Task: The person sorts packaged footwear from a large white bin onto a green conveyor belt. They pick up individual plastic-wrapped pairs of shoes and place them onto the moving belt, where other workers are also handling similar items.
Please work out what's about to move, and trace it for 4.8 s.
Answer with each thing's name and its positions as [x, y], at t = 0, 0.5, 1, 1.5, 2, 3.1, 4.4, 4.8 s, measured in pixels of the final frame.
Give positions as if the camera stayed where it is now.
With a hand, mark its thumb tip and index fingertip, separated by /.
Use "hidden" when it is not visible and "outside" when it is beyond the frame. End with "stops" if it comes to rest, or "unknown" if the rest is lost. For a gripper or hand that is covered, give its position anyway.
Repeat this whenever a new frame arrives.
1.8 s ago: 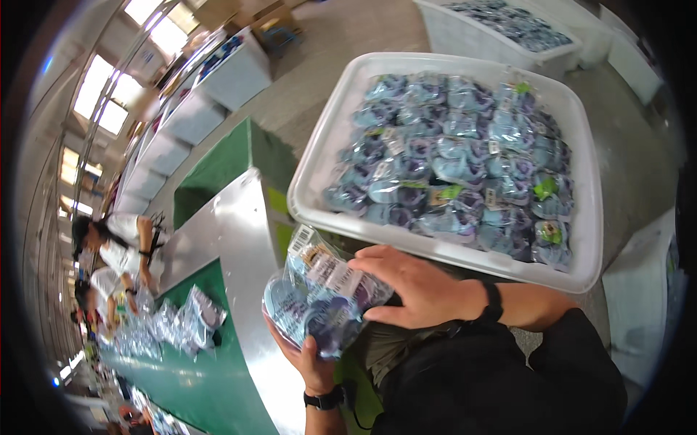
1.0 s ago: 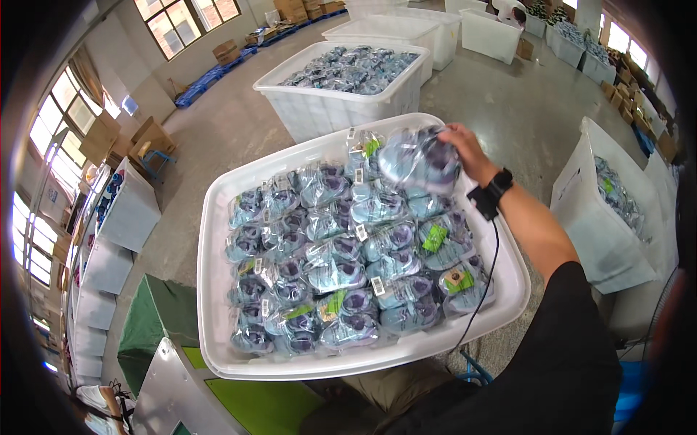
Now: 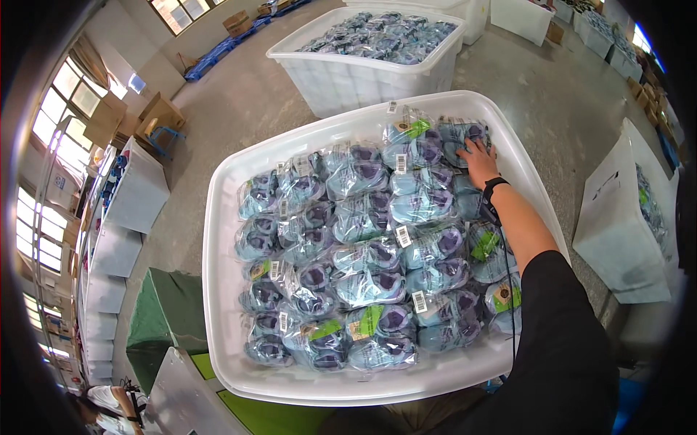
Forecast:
bagged pair of light blue shoes: [463, 139] [458, 157] stops
right hand: [473, 166]/[461, 153] [469, 220]/[461, 200] [502, 365]/[482, 336] unknown

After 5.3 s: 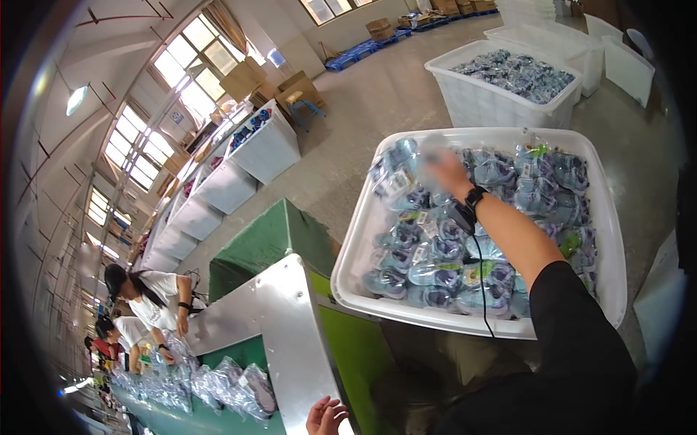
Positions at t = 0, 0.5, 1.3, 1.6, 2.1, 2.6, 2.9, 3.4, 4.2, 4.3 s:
bagged pair of light blue shoes: [399, 174] [410, 164] stops
bagged pair of light blue shoes: [254, 391] [254, 391] [291, 403] [300, 401] [375, 398] [421, 375] [396, 213] [403, 198] stops
bagged pair of light blue shoes: [227, 383] [227, 383] [227, 383] [227, 383] [227, 383] [227, 383] [227, 383] [227, 383] [257, 386] [257, 390]
left hand: [329, 410]/[328, 397] [294, 404]/[289, 400] [292, 423]/[271, 420] [287, 423]/[279, 422] [350, 425]/[338, 397] [372, 411]/[369, 387] [324, 415]/[328, 404] [290, 407]/[285, 404] [274, 387]/[283, 397] [275, 390]/[286, 400]
right hand: [426, 167]/[438, 156] [460, 252]/[458, 255] [471, 316]/[465, 309] [433, 355]/[423, 348] [389, 365]/[385, 360] [406, 355]/[414, 345] [416, 193]/[416, 198] [464, 282]/[458, 274] [486, 318]/[481, 307] [483, 319]/[478, 309]

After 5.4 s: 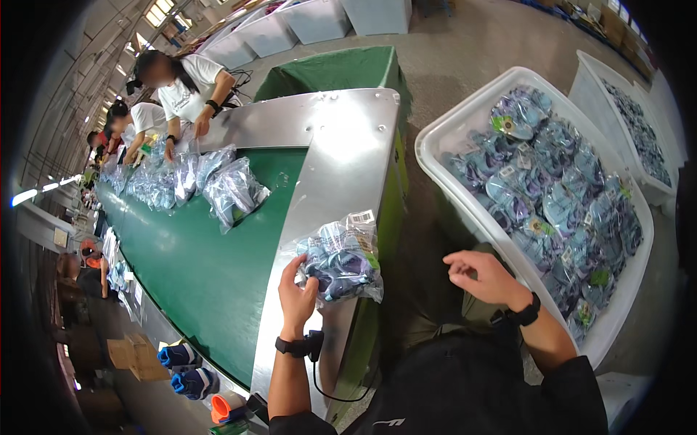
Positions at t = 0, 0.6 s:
bagged pair of light blue shoes: [341, 261] [385, 304]
left hand: [310, 280]/[304, 259] [344, 306]/[344, 276]
right hand: [454, 277]/[447, 262] [394, 289]/[386, 284]

